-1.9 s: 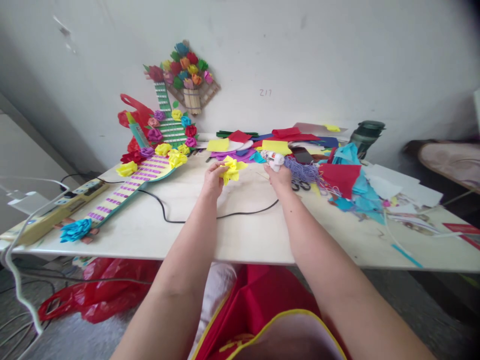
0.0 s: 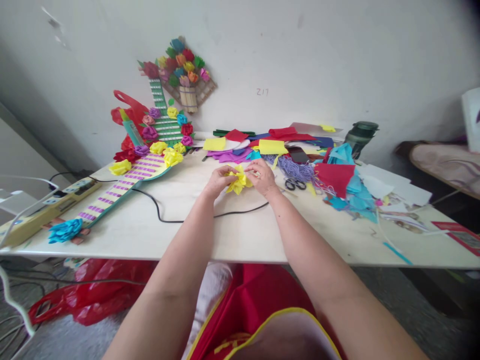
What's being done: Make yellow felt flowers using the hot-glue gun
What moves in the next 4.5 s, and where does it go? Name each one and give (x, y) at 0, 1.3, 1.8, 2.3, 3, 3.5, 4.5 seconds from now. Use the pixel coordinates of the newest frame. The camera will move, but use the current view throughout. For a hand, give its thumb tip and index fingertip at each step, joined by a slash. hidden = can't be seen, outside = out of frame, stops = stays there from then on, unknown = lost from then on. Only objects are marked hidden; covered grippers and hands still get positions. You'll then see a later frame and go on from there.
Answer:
right hand: (246, 173)/(242, 173) (250, 170)/(246, 169) (249, 170)/(246, 169) (248, 171)/(245, 170) (243, 174)/(239, 173) (242, 177)/(238, 175) (267, 176)/(264, 171)

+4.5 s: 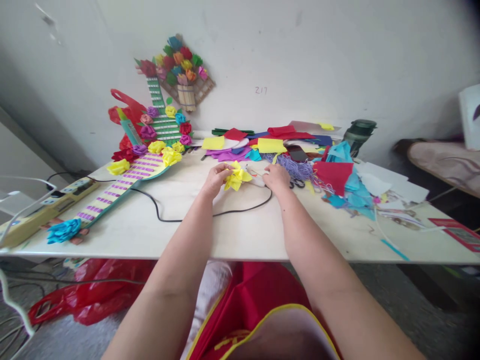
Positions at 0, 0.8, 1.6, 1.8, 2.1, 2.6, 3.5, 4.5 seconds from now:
left hand: (233, 173)/(232, 171) (230, 171)/(229, 168) (226, 166)/(225, 165) (228, 167)/(225, 165) (230, 167)/(228, 164) (235, 168)/(232, 166) stops
right hand: (266, 174)/(263, 170) (264, 172)/(261, 173) (244, 170)/(244, 178) (240, 177)/(241, 180) (238, 178)/(240, 181) (240, 177)/(241, 178) (241, 176)/(242, 176) (243, 176)/(246, 176)

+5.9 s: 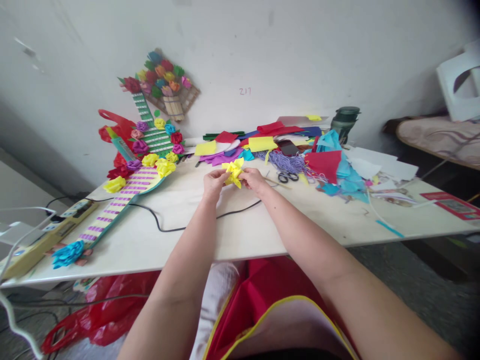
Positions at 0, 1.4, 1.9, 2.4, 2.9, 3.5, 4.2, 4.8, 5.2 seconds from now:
yellow felt flower: (234, 172) (235, 173) (236, 173) (235, 172) (235, 171) (236, 172) (232, 183) (233, 182) (228, 178)
left hand: (234, 170)/(229, 172) (235, 170)/(229, 173) (235, 171)/(230, 173) (232, 170)/(228, 173) (227, 168)/(226, 172) (226, 173)/(226, 171) (224, 170)/(227, 172) (225, 174)/(223, 177) (220, 171)/(217, 175)

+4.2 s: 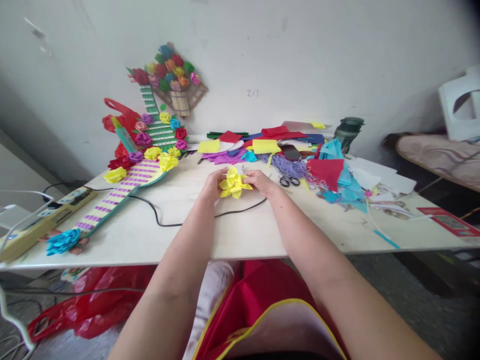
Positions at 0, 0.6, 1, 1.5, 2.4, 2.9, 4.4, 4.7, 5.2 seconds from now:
left hand: (227, 169)/(229, 171) (228, 173)/(225, 176) (223, 169)/(219, 173) (226, 168)/(227, 169) (237, 176)/(234, 179) (236, 175)/(232, 179) (228, 168)/(225, 172) stops
right hand: (242, 181)/(246, 182) (243, 169)/(247, 175) (243, 171)/(246, 172) unknown

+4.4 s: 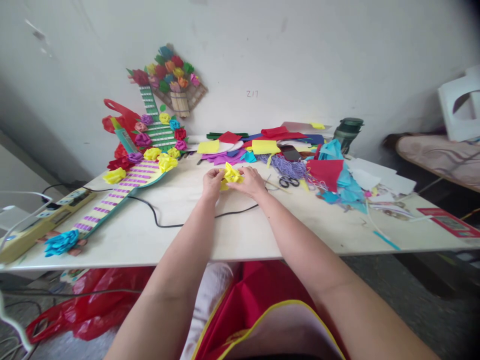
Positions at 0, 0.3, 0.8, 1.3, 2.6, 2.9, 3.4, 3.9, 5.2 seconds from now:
yellow felt flower: (231, 176) (232, 176) (232, 176) (229, 176) (227, 170) (227, 168) (219, 167) (216, 170) (219, 172)
thin pale stick: (272, 185) (272, 185) (272, 185) (272, 185) hidden (259, 162) (246, 159) (241, 174) hidden
left hand: (228, 169)/(224, 173) (229, 170)/(225, 173) (229, 170)/(225, 173) (223, 167)/(220, 172) (218, 161)/(214, 167) (217, 160)/(215, 164) (209, 163)/(206, 166) (205, 170)/(206, 164) (209, 169)/(208, 165)
right hand: (229, 185)/(236, 173) (230, 186)/(236, 174) (232, 183)/(237, 174) (238, 175)/(239, 172) (261, 176)/(266, 170) (265, 168)/(264, 172) (249, 162)/(250, 170) (243, 176)/(251, 183) unknown

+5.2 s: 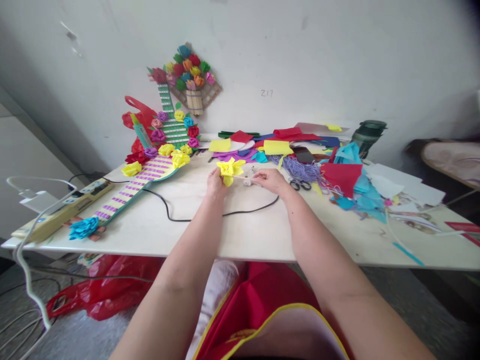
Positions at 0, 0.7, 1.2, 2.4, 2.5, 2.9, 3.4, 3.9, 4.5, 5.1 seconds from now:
yellow felt flower: (230, 170) (236, 173) stops
left hand: (220, 167)/(219, 162) (227, 169)/(225, 161) (225, 162)/(230, 165) (238, 165)/(232, 173) stops

